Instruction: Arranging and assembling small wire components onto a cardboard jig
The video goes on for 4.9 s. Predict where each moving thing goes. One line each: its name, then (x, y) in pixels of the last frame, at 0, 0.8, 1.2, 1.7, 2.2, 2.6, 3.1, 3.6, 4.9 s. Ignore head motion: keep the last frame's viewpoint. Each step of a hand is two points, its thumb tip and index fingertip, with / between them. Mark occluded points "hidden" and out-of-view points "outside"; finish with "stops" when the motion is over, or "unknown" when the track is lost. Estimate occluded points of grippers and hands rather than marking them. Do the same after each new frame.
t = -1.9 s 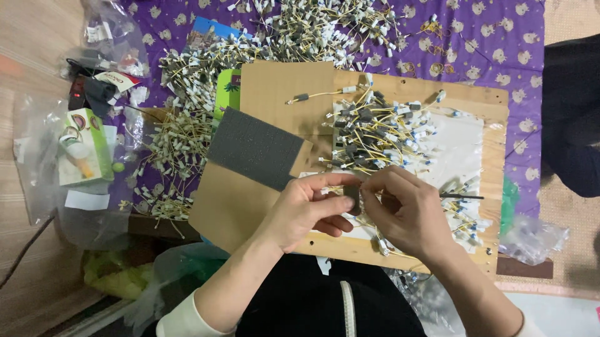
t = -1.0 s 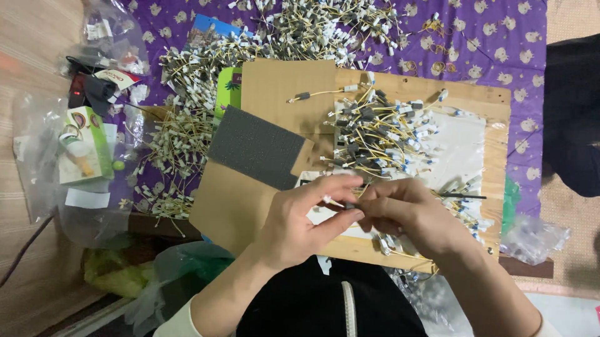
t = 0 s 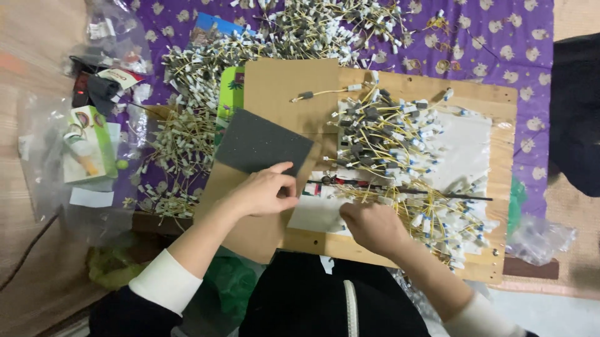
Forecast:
yellow wire with white connectors: (350, 216) (354, 182) (357, 183) (359, 184) (358, 183) (367, 175) (365, 191) (369, 202) hidden
small grey foam piece: hidden (300, 171) (327, 192) (349, 191) (348, 187) (356, 175) (356, 190) (362, 201) hidden
left hand: (299, 202)/(291, 201) (293, 177)/(290, 167) (318, 198)/(316, 190) (347, 200)/(341, 196) (352, 187)/(344, 194) (337, 174)/(362, 187) (353, 198)/(355, 170) (371, 221)/(366, 164) (292, 160)/(305, 144)
right hand: (346, 216)/(346, 215) (364, 191)/(353, 179) (370, 191)/(359, 171) (371, 192)/(358, 173) (370, 194)/(360, 182) (372, 190)/(366, 183) (375, 198)/(371, 193) (374, 200)/(374, 212) (348, 203)/(344, 202)

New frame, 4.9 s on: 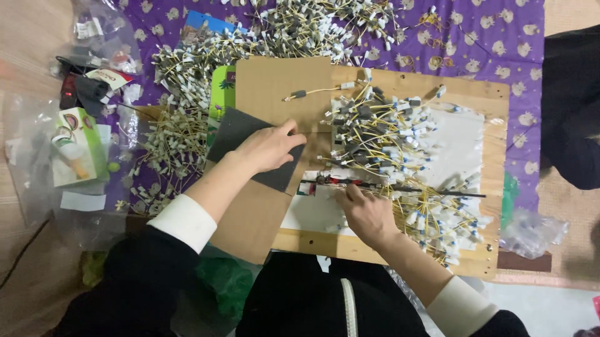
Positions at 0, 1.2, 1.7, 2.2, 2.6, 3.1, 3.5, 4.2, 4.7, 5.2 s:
yellow wire with white connectors: (349, 192) (347, 182) (355, 181) (356, 181) (365, 174) (363, 188) (372, 190) (382, 138) hidden hidden
small grey foam piece: hidden (302, 158) (345, 189) (346, 184) (354, 175) (353, 188) (359, 187) hidden hidden hidden
yellow wire with white connectors: hidden hidden hidden hidden hidden hidden hidden hidden (357, 192) (352, 179)
left hand: (287, 159)/(300, 143) (297, 167)/(296, 158) (342, 197)/(336, 194) (352, 178)/(339, 187) (327, 165)/(362, 182) (359, 202)/(358, 173) (337, 176)/(349, 152) (286, 151)/(300, 133) (284, 154)/(281, 143) (285, 151)/(272, 145)
right hand: (344, 201)/(341, 200) (345, 182)/(344, 179) (359, 187)/(351, 177) (360, 188)/(352, 176) (368, 185)/(362, 178) (369, 189)/(366, 185) (373, 195)/(369, 193) (382, 147)/(375, 128) (360, 202)/(353, 201) (357, 175)/(343, 170)

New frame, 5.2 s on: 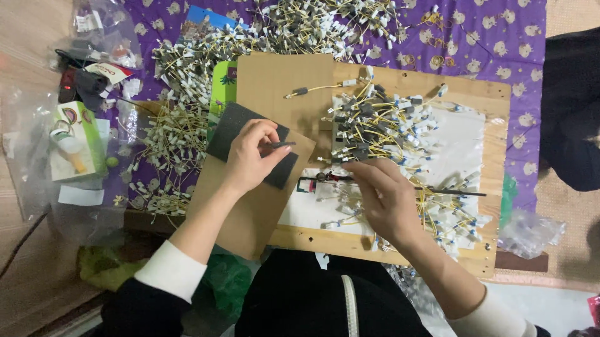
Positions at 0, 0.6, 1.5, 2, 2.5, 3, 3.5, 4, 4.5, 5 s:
yellow wire with white connectors: (352, 177) (344, 178) (354, 178) (355, 178) (358, 183) (364, 187) (360, 186) (361, 192) (377, 149) hidden
small grey foam piece: (280, 145) (300, 152) (344, 184) (345, 184) (346, 185) (354, 186) (350, 181) (353, 192) (362, 148) hidden
left hand: (286, 149)/(273, 143) (300, 160)/(286, 157) (345, 192)/(338, 195) (346, 190)/(338, 197) (366, 195)/(362, 210) (339, 162)/(367, 174) (330, 168)/(340, 155) (359, 204)/(355, 157) (311, 156)/(308, 111) (276, 144)/(282, 133)
right hand: (358, 173)/(344, 168) (342, 179)/(338, 177) (357, 186)/(351, 174) (357, 185)/(352, 173) (364, 186)/(356, 179) (364, 191)/(365, 185) (365, 191)/(362, 186) (360, 194)/(362, 202) (378, 152)/(374, 147) (347, 215)/(343, 211)

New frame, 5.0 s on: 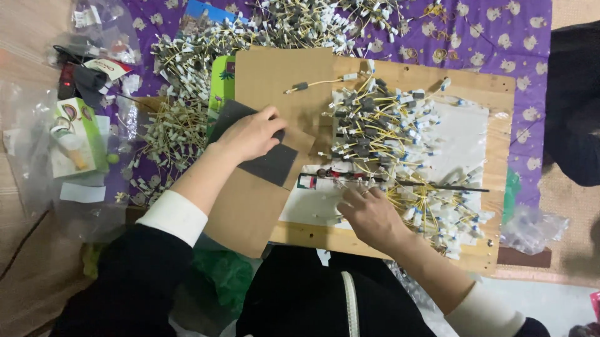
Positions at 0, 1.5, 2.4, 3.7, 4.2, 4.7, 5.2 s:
yellow wire with white connectors: (349, 205) (355, 175) (360, 189) hidden hidden hidden hidden
small grey foam piece: (278, 134) (345, 181) (348, 189) hidden hidden hidden hidden
yellow wire with white connectors: hidden hidden hidden hidden (361, 199) (346, 174) (352, 174)
small grey foam piece: hidden hidden hidden hidden (258, 139) (294, 155) (341, 183)
left hand: (275, 141)/(282, 130) (347, 185)/(342, 186) (354, 203)/(355, 172) (265, 135)/(275, 122) (266, 146)/(253, 133) (296, 166)/(283, 163) (342, 192)/(333, 192)
right hand: (348, 212)/(343, 209) (361, 183)/(354, 165) (364, 191)/(360, 186) (379, 195)/(374, 191) (360, 205)/(364, 203) (347, 179)/(345, 177) (358, 183)/(353, 170)

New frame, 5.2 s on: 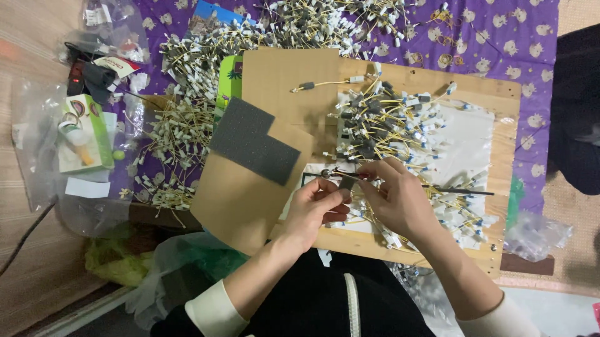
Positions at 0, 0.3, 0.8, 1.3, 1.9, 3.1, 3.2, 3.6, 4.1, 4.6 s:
yellow wire with white connectors: (357, 175) (359, 175) (358, 174) (366, 169) (363, 185) (392, 129) hidden hidden hidden hidden
small grey foam piece: (346, 184) (350, 184) (349, 180) (355, 166) (354, 182) hidden hidden hidden hidden hidden
yellow wire with white connectors: hidden hidden hidden hidden hidden hidden hidden (378, 198) (348, 175) (360, 175)
small grey foam piece: hidden hidden hidden hidden hidden hidden hidden (285, 170) (302, 157) (349, 186)
left hand: (347, 193)/(338, 193) (352, 195)/(341, 196) (357, 177)/(345, 187) (325, 155)/(358, 173) (348, 192)/(348, 157) (282, 167)/(291, 149) (282, 176)/(297, 155) (284, 175)/(280, 161) (300, 158)/(291, 155) (345, 193)/(342, 187)
right hand: (363, 184)/(358, 171) (363, 184)/(359, 171) (364, 183)/(359, 168) (371, 185)/(369, 182) (372, 186)/(369, 182) (392, 140)/(396, 129) (388, 190)/(379, 178) (370, 206)/(380, 205) (345, 175)/(343, 174) (361, 184)/(355, 172)

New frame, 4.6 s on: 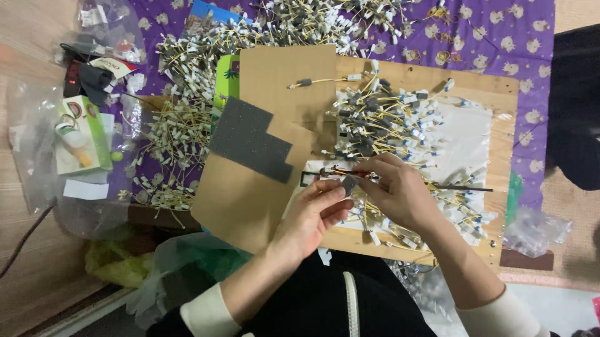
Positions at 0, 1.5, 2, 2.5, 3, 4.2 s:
yellow wire with white connectors: (359, 173) (367, 176) (361, 181) (370, 190) (365, 184) hidden
small grey foam piece: (348, 184) (355, 174) (351, 180) (352, 190) hidden hidden
left hand: (344, 191)/(340, 186) (326, 142)/(365, 170) (338, 166)/(351, 154) (344, 181)/(351, 140) (349, 200)/(368, 169) (289, 166)/(277, 155)
right hand: (360, 182)/(353, 170) (367, 185)/(366, 186) (368, 188)/(366, 187) (369, 194)/(368, 193) (360, 189)/(362, 194) (378, 194)/(373, 191)

